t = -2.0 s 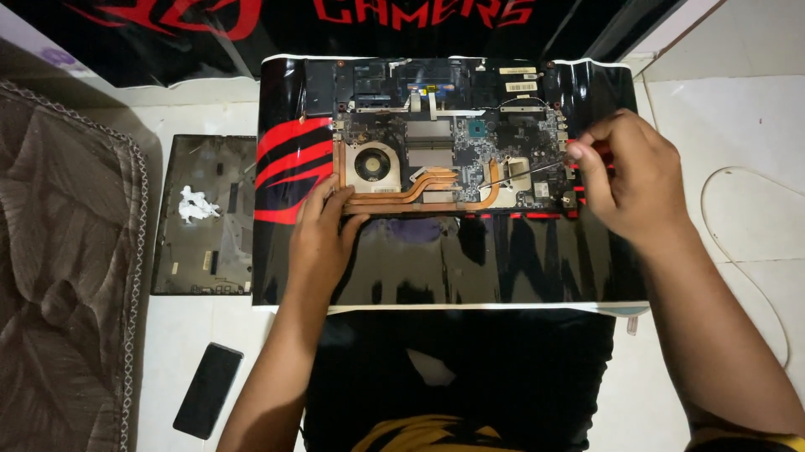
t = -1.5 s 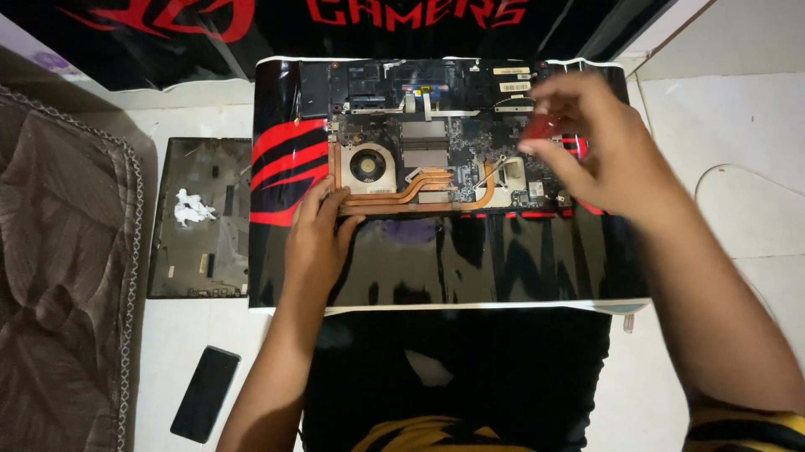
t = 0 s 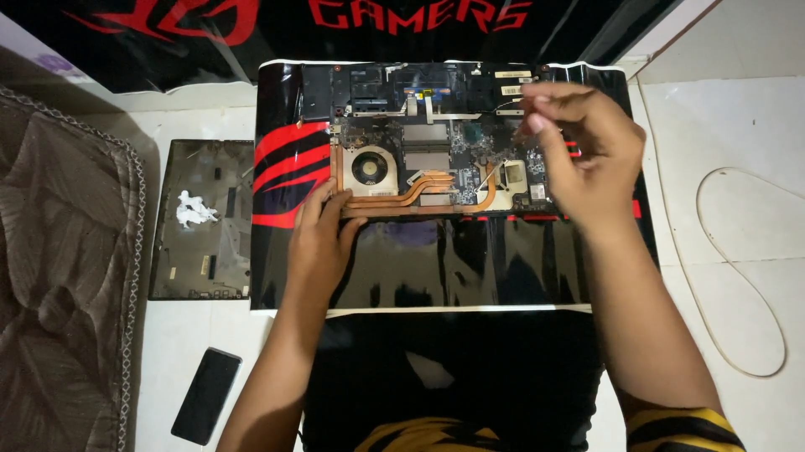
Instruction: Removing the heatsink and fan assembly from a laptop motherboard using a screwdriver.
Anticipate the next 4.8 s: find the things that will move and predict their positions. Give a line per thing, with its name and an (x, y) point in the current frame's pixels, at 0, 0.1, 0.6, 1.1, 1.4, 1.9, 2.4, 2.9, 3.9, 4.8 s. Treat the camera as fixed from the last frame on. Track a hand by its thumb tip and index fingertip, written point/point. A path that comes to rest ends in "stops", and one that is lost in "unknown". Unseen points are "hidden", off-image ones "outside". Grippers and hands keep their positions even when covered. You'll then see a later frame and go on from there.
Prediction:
red-handled screwdriver: (516, 146) (519, 143) (519, 146) (516, 151) (512, 154) (512, 153) (584, 141) (513, 171) (543, 157) (671, 140)
copper heatsink and fan assembly: (414, 190) (414, 190) (414, 190) (414, 190) (414, 190) (414, 190) (414, 190) (415, 184) (417, 165) (369, 144)
left hand: (361, 222)/(348, 194) (360, 222)/(349, 194) (366, 223)/(357, 192) (369, 213)/(369, 194) (371, 213)/(369, 191) (371, 212)/(368, 188) (372, 212)/(369, 187) (375, 206)/(375, 185) (359, 187)/(372, 175) (286, 198)/(296, 179)
right hand: (529, 118)/(544, 121) (519, 122)/(550, 124) (513, 125)/(552, 137) (531, 114)/(542, 104) (531, 133)/(530, 111) (554, 143)/(531, 126) (611, 148)/(620, 131) (503, 211)/(533, 192) (517, 179)/(555, 189) (571, 169)/(610, 174)

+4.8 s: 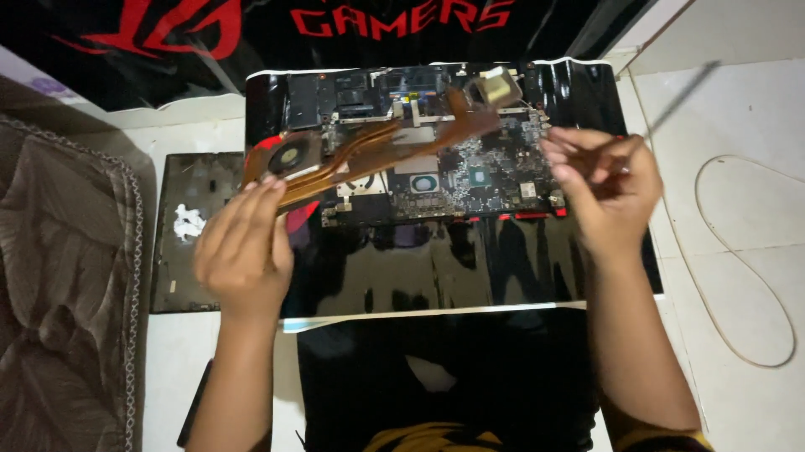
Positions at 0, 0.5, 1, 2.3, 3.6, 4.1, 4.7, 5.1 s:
red-handled screwdriver: (652, 131) (637, 172) (614, 201) (596, 229) (595, 215) (673, 252) (668, 113) (649, 72)
copper heatsink and fan assembly: (352, 148) (229, 176) (250, 209) (224, 243) (236, 242) stops
left hand: (272, 204)/(280, 185) (209, 253)/(190, 231) (226, 268)/(231, 261) (189, 279)/(199, 285) (258, 231)/(238, 212) (372, 175)/(360, 149) (342, 190)/(312, 149) (350, 195)/(314, 154)
right hand: (555, 164)/(593, 168) (575, 206)/(607, 215) (568, 232)/(597, 242) (565, 258)/(573, 258) (615, 254)/(625, 230) (707, 269)/(718, 263) (691, 82)/(742, 38) (679, 43)/(719, 20)

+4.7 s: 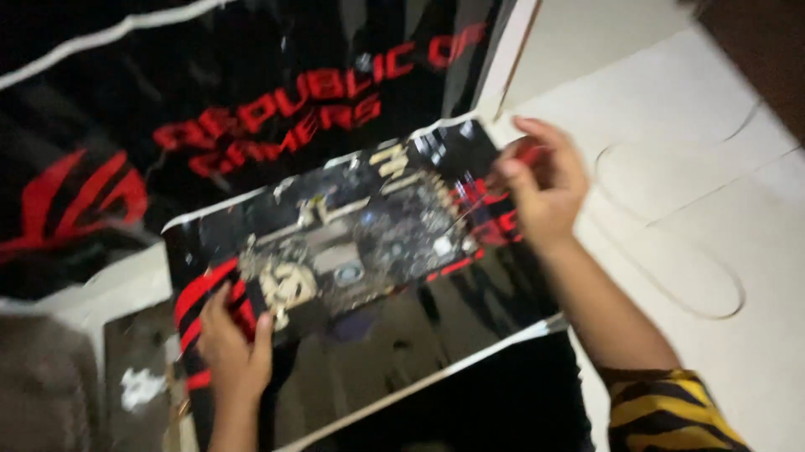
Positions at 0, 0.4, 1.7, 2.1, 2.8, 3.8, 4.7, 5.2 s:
red-handled screwdriver: (501, 186) (475, 160) (472, 193) (467, 197) (487, 205) (470, 231) stops
right hand: (506, 160)/(523, 125) (485, 136)/(503, 116) (491, 156)/(499, 144) (483, 163)/(491, 152) (491, 186)/(511, 177) (483, 210)/(518, 203) (493, 208)/(502, 197) (497, 217)/(472, 208)

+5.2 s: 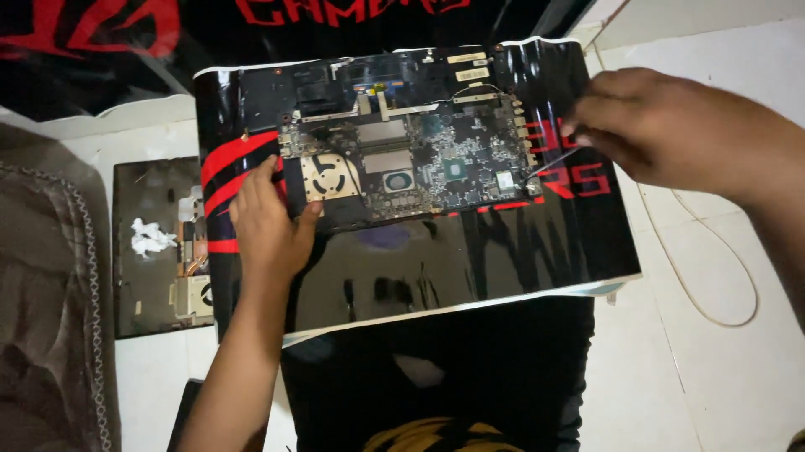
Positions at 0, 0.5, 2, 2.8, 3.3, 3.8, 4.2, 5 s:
red-handled screwdriver: (561, 157) (581, 137) (573, 131) (563, 121) (551, 123) (550, 128) (547, 127) (551, 139)
right hand: (608, 143)/(582, 127) (587, 131)/(637, 94) (571, 115)/(639, 92) (568, 94)/(621, 87) (575, 95)/(599, 87) (584, 93)/(598, 87) (576, 99)/(574, 69) (609, 121)/(599, 110)

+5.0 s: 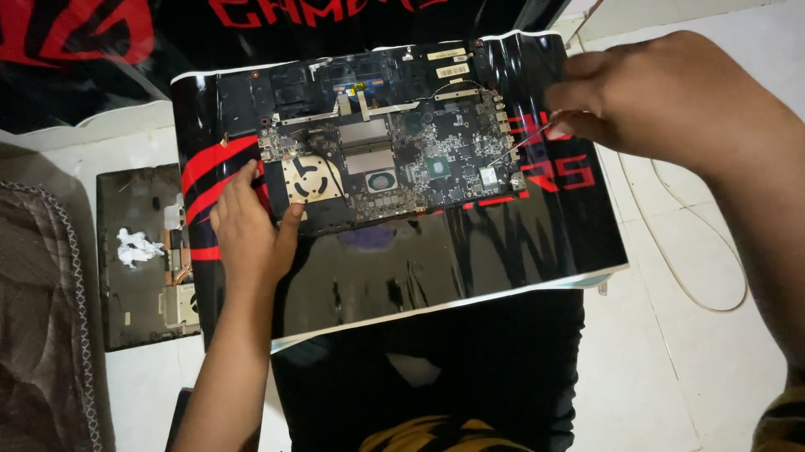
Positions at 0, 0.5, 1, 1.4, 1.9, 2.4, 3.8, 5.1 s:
red-handled screwdriver: (533, 134) (530, 130) (524, 137) (523, 132) (528, 139) (526, 138) (595, 134) (578, 225)
left hand: (302, 202)/(250, 167) (302, 203)/(250, 168) (301, 209)/(253, 169) (322, 215)/(253, 164) (465, 223)/(478, 190) (472, 218)/(485, 174) (478, 177)/(468, 177) (150, 284)/(150, 281)
right hand: (589, 113)/(579, 103) (574, 123)/(566, 77) (544, 119)/(564, 79) (536, 124)/(558, 87) (534, 113)/(561, 104) (564, 121)/(556, 106) (621, 132)/(635, 117) (611, 235)/(611, 222)

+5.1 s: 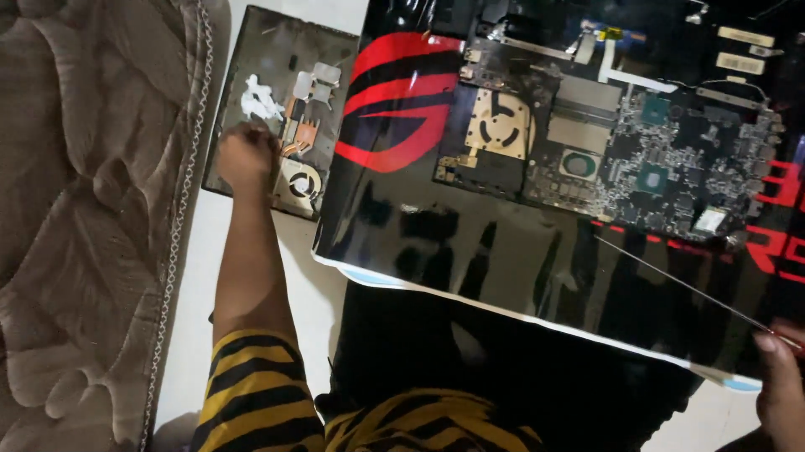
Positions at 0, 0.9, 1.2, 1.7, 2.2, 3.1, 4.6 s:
red-handled screwdriver: (729, 308) (771, 327) outside outside outside (768, 320) (782, 273)
left hand: (261, 135)/(261, 133) (257, 126)/(259, 116) (340, 104)/(329, 62) (660, 296)/(672, 256) (713, 210)/(712, 216) (717, 211)/(727, 219) (745, 232)/(771, 220)
right hand: (767, 343)/(776, 327) (794, 352)/outside outside outside outside (740, 292)/(783, 255) (744, 252)/(754, 247)

